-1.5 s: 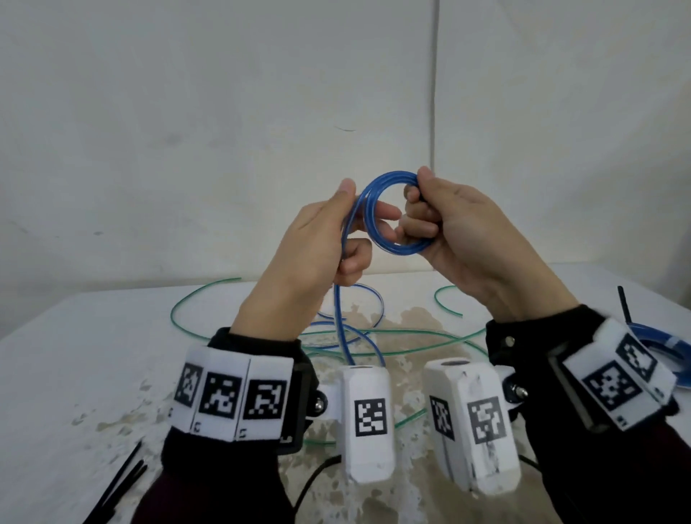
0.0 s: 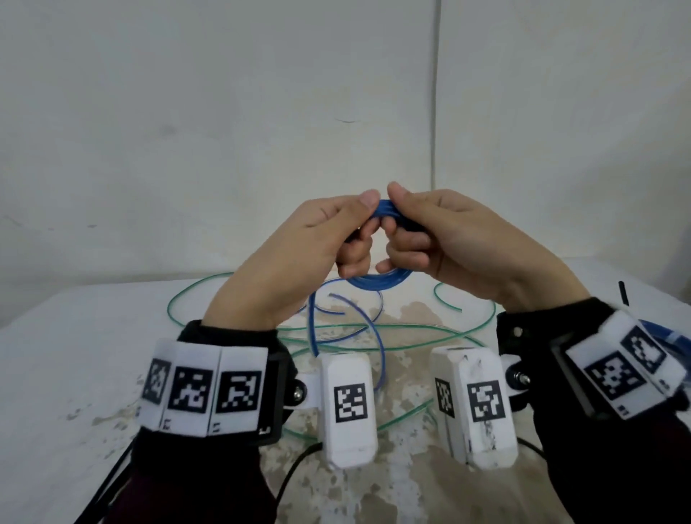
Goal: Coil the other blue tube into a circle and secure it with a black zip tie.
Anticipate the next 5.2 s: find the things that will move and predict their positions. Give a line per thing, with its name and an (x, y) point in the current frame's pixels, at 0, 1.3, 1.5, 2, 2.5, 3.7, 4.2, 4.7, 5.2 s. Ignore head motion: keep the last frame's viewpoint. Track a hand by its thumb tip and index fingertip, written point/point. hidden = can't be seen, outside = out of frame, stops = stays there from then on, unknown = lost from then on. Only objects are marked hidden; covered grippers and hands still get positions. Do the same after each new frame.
blue tube: (380, 244) (409, 206) (403, 233) (403, 230) (395, 224) (384, 233) (388, 228) (388, 226) (394, 235)
left hand: (370, 191)/(367, 238) (366, 167)/(391, 234) (377, 179)/(369, 246) (375, 181)/(370, 244) (374, 183)/(366, 235) (368, 183)/(353, 241) (359, 183)/(361, 242) (360, 170)/(373, 242) (372, 174)/(374, 251)
right hand: (387, 181)/(385, 233) (420, 146)/(417, 191) (409, 176)/(410, 213) (409, 178)/(409, 216) (407, 159)/(413, 205) (393, 180)/(395, 224) (400, 174)/(396, 216) (398, 163)/(399, 209) (396, 169)/(407, 220)

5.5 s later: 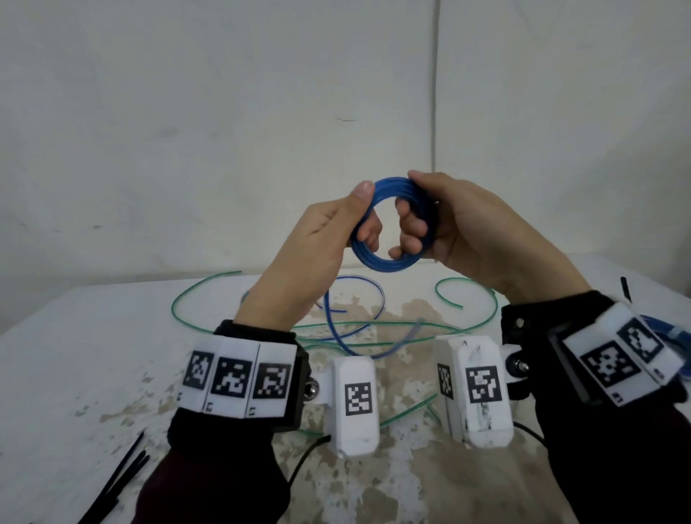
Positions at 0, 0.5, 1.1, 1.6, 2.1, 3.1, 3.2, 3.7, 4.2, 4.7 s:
blue tube: (393, 225) (388, 217) (380, 228) (372, 251) (376, 252) (378, 228) (382, 242) (385, 251) (386, 225) (387, 220)
left hand: (368, 183)/(363, 243) (357, 177)/(364, 232) (357, 176)/(359, 230) (364, 199)/(349, 252) (359, 192)/(353, 247) (351, 178)/(344, 245) (362, 187)/(349, 252) (372, 189)/(358, 261) (350, 171)/(358, 239) (342, 162)/(355, 232)
right hand: (400, 170)/(399, 213) (399, 162)/(398, 205) (392, 163)/(383, 211) (372, 189)/(377, 235) (375, 187)/(376, 234) (391, 173)/(387, 214) (389, 179)/(389, 223) (385, 190)/(382, 237) (394, 170)/(375, 208) (403, 180)/(395, 187)

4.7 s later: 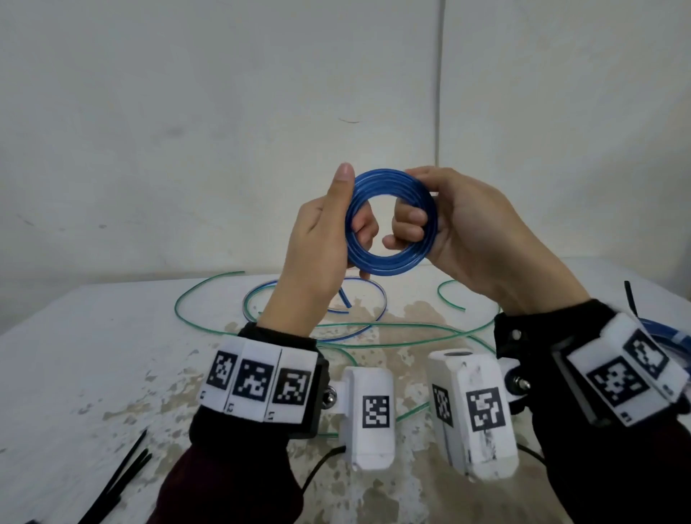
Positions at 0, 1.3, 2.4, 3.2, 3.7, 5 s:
blue tube: (391, 221) (392, 256) (384, 253) (243, 388) (173, 469) (390, 271)
left hand: (347, 164)/(359, 233) (376, 192)/(366, 253) (353, 189)/(362, 210) (146, 399)/(140, 404) (89, 517)/(72, 503) (343, 209)/(355, 204)
right hand: (407, 182)/(400, 189) (386, 195)/(374, 232) (383, 192)/(378, 205) (221, 320)/(204, 349) (139, 397)/(125, 429) (372, 212)/(358, 233)

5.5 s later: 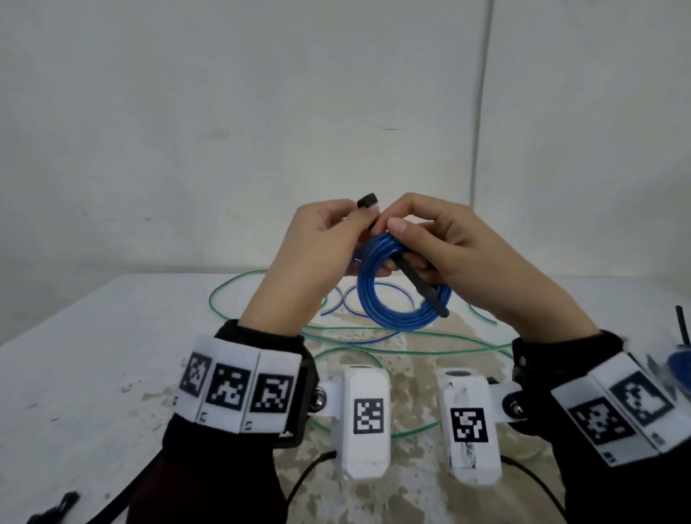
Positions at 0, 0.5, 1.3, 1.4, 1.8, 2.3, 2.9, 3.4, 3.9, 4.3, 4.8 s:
blue tube: (404, 281) (415, 271) (360, 251) (362, 254) (365, 267) (376, 269) (381, 271) (380, 280) (391, 288) (407, 293) (402, 293)
black zip tie: (399, 259) (426, 253) (353, 224) (358, 224) (371, 219) (382, 211) (391, 215) (400, 227) (419, 232) (436, 228) (411, 223)
left hand: (375, 208)/(385, 230) (389, 212)/(404, 226) (333, 188)/(353, 208) (335, 189)/(355, 212) (351, 195)/(368, 216) (361, 198)/(384, 208) (371, 200)/(395, 211) (384, 210)/(394, 235) (399, 218)/(423, 219) (409, 224)/(427, 243) (400, 221)/(405, 243)
right hand: (390, 220)/(379, 241) (406, 207)/(412, 216) (378, 245)/(363, 240) (378, 220)/(368, 238) (380, 219)/(383, 266) (389, 214)/(399, 260) (393, 213)/(405, 258) (393, 207)/(395, 219) (418, 200)/(418, 211) (451, 177)/(450, 186) (404, 210)/(404, 216)

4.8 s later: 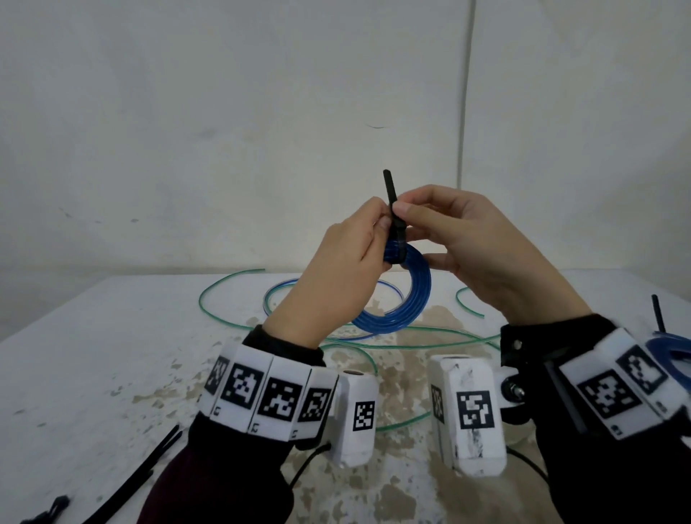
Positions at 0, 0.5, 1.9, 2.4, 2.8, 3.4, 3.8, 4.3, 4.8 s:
blue tube: (390, 287) (411, 286) (409, 276) (409, 281) (395, 284) (393, 279) (387, 275) (392, 279) (404, 271)
black zip tie: (397, 219) (418, 210) (425, 195) (417, 196) (417, 205) (407, 177) (402, 183) (419, 189) (417, 176)
left hand: (387, 217)/(393, 239) (402, 217)/(402, 247) (394, 212)/(420, 234) (413, 207)/(417, 241) (422, 223)/(408, 260) (385, 208)/(405, 237) (404, 202)/(416, 230) (414, 215)/(421, 242) (408, 197)/(425, 228)
right hand: (391, 207)/(390, 213) (415, 191)/(413, 200) (420, 182)/(422, 192) (408, 190)/(413, 202) (409, 199)/(414, 212) (394, 203)/(402, 208) (395, 202)/(387, 204) (403, 197)/(410, 211) (403, 184)/(402, 199)

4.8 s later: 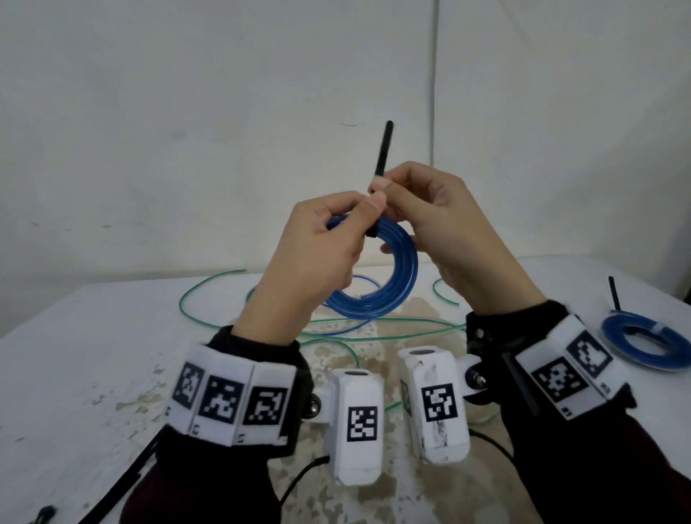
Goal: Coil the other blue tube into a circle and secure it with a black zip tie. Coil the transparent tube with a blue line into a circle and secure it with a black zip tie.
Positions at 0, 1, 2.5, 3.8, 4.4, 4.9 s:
blue tube: (369, 267) (675, 313) (614, 320) stops
black zip tie: (379, 178) (686, 297) (657, 318) hidden hidden hidden
transparent tube with blue line: (337, 320) (337, 320) (337, 320) (397, 182) (382, 184) (348, 174)
left hand: (377, 196)/(394, 225) (469, 301)/(486, 311) (366, 288)/(365, 294) (335, 223)/(347, 238) (342, 228)/(356, 238) (318, 187)/(334, 200)
right hand: (372, 184)/(372, 199) (669, 311)/(681, 312) (377, 284)/(384, 282) (429, 194)/(409, 197) (399, 172)/(400, 200) (383, 193)/(360, 211)

